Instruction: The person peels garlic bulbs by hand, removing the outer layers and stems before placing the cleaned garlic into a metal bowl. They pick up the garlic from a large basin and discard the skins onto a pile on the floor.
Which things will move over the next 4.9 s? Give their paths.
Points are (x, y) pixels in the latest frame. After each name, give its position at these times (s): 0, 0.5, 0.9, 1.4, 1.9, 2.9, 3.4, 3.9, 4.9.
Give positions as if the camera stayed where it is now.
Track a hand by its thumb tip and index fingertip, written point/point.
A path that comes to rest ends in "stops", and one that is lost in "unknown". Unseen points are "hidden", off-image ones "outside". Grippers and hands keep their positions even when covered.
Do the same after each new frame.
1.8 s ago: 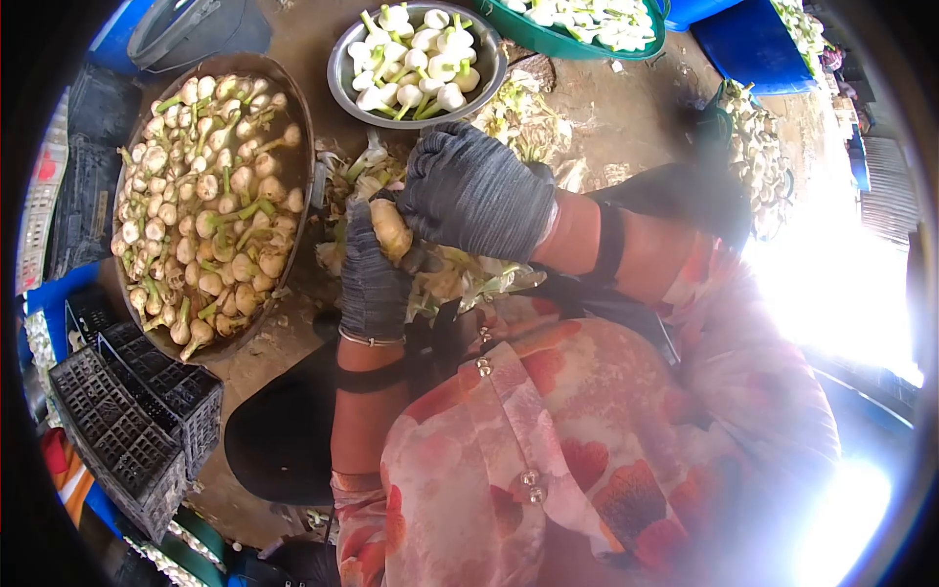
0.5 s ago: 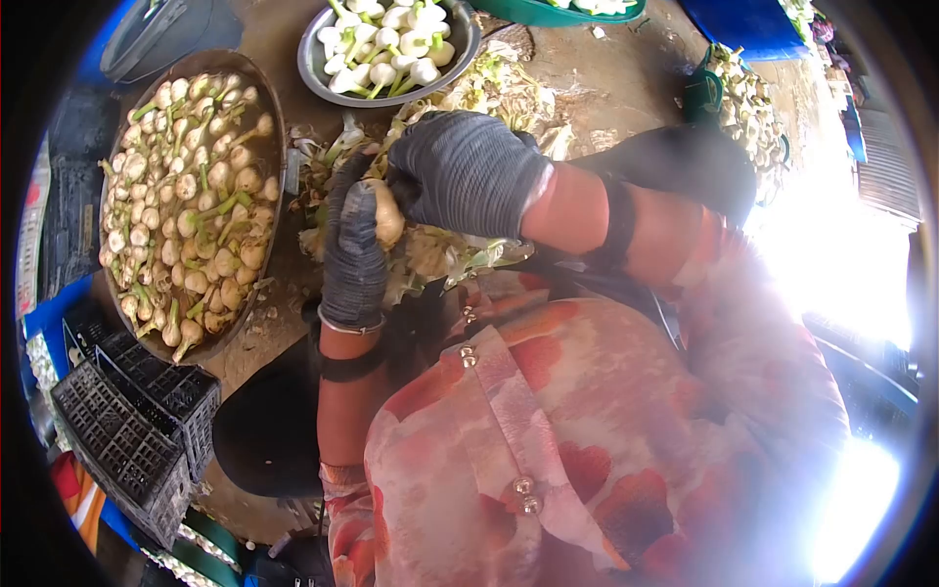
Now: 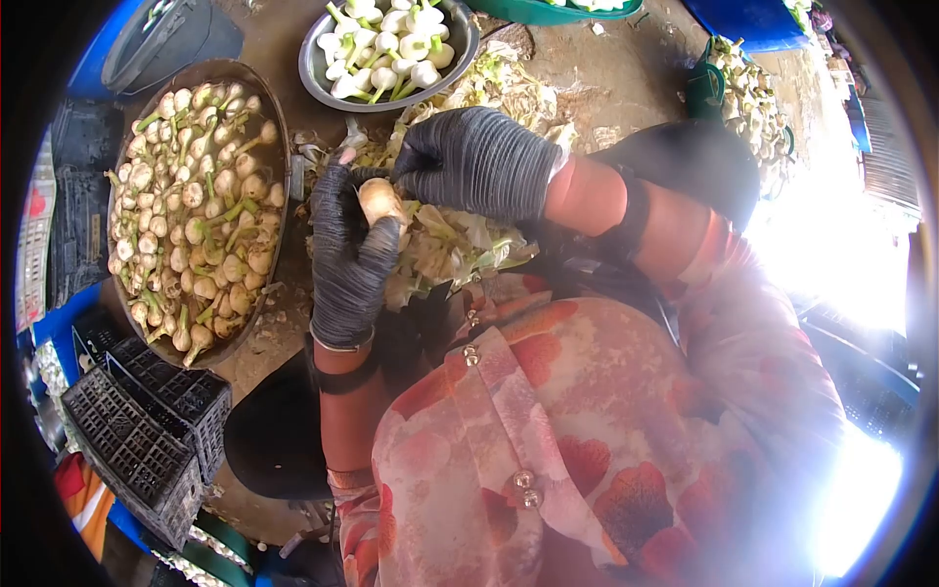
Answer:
garlic bulb with green stem: (381, 203) (351, 201) (337, 197) (351, 192) (363, 186) (369, 175) (381, 175) (401, 196) (366, 166)
left hand: (387, 212)/(343, 150) (368, 214)/(329, 158) (314, 199)/(336, 165) (317, 203)/(336, 165) (376, 201)/(356, 169) (372, 191)/(322, 152) (383, 191)/(339, 151) (386, 186)/(382, 146) (386, 184)/(357, 149)
right hand: (412, 185)/(413, 172) (433, 261)/(417, 242) (381, 167)/(376, 151) (381, 213)/(385, 188) (384, 173)/(380, 155) (411, 118)/(418, 110) (417, 110)/(424, 108) (400, 158)/(386, 155) (403, 118)/(410, 130)

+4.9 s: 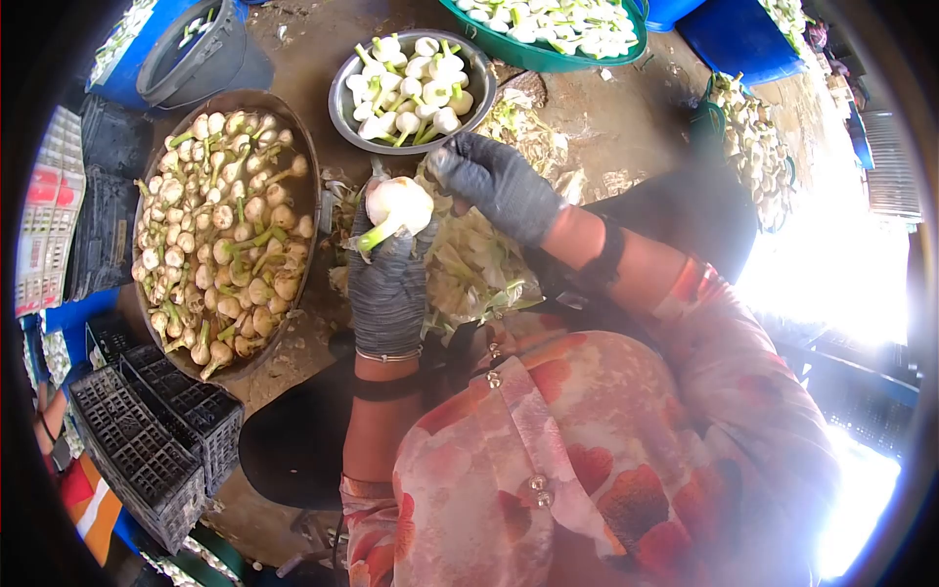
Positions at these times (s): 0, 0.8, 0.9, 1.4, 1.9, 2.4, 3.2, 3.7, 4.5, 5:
garlic bulb with green stem: (398, 207) (404, 214) (404, 217) (415, 230) (425, 224) hidden hidden hidden hidden hidden
garlic bulb with green stem: (298, 166) (298, 166) (298, 166) (298, 166) (298, 166) (298, 166) (343, 212) (372, 224) (396, 219) (416, 231)
left hand: (416, 223)/(390, 191) (407, 228)/(355, 177) (408, 230)/(358, 177) (409, 248)/(364, 186) (386, 215)/(377, 197) (351, 229)/(348, 214) (297, 237)/(292, 219) (364, 237)/(348, 215) (403, 234)/(393, 206) (424, 250)/(408, 205)
right hand: (432, 166)/(437, 176) (440, 181)/(441, 169) (428, 191)/(430, 177) (444, 171)/(447, 167) (434, 238)/(423, 226) (398, 72)/(381, 63) (289, 174)/(289, 189) (372, 219)/(381, 211) (417, 207)/(413, 188) (434, 218)/(439, 206)

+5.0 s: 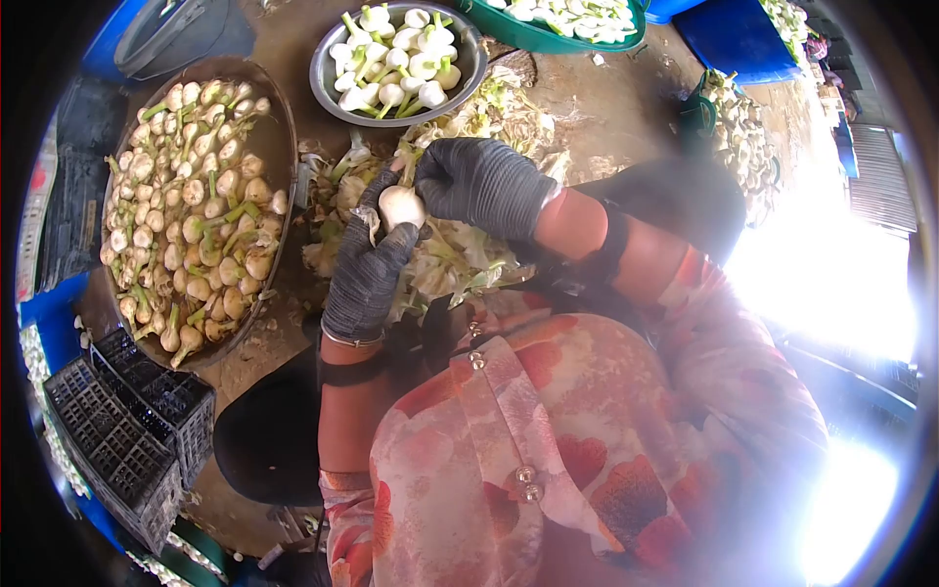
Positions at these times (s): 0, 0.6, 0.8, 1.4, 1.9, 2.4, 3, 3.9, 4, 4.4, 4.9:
garlic bulb with green stem: (401, 207) (422, 212) (422, 206) (403, 206) (395, 211) (409, 165) hidden hidden hidden hidden hidden
garlic bulb with green stem: (279, 201) (279, 201) (279, 201) (279, 201) (279, 201) (279, 201) (299, 200) (342, 199) (350, 197) (351, 190) (370, 198)
left hand: (414, 228)/(397, 179) (435, 237)/(417, 182) (433, 224)/(416, 168) (407, 208)/(386, 167) (361, 202)/(383, 201) (360, 196)/(368, 181) (287, 233)/(295, 215) (328, 211)/(323, 190) (343, 205)/(333, 186) (335, 201)/(342, 168) (369, 195)/(386, 166)
right hand: (426, 194)/(431, 182) (433, 191)/(435, 187) (437, 178)/(434, 181) (458, 209)/(429, 190) (466, 240)/(455, 228) (401, 115)/(401, 101) (273, 215)/(267, 209) (346, 192)/(359, 185) (363, 188)/(373, 180) (421, 155)/(428, 157) (394, 192)/(393, 170)

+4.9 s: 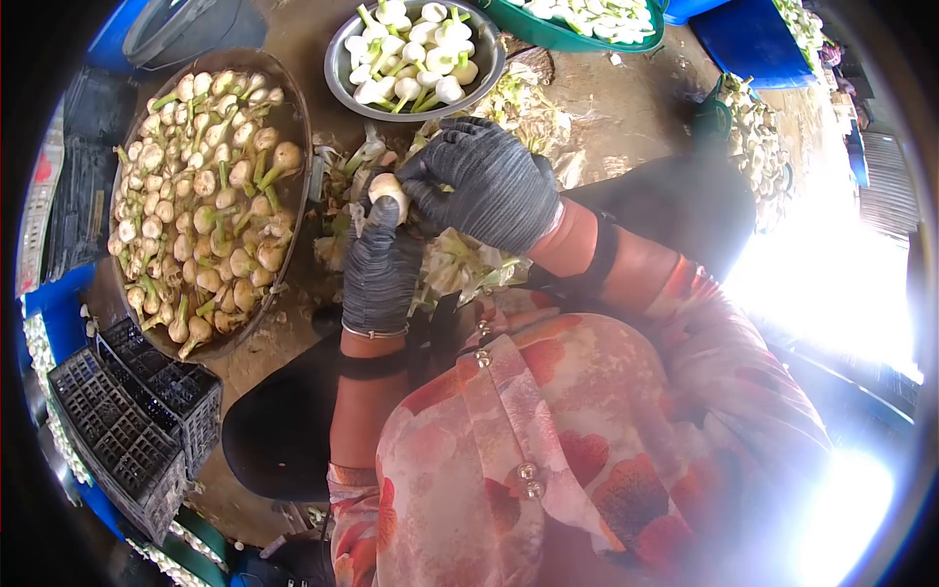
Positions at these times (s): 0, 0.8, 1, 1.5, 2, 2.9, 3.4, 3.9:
garlic bulb with green stem: (387, 195) (408, 204) (392, 190) (392, 188) (407, 188) (400, 197) hidden hidden
left hand: (388, 194)/(405, 163) (431, 223)/(401, 176) (402, 205)/(389, 171) (406, 201)/(399, 183) (414, 204)/(407, 181) (435, 216)/(391, 163) (367, 210)/(343, 189) (301, 214)/(298, 200)
right hand: (414, 192)/(413, 169) (445, 199)/(436, 185) (454, 213)/(428, 198) (431, 174)/(416, 149) (438, 156)/(439, 151) (454, 175)/(445, 184) outside (267, 180)/(273, 167)

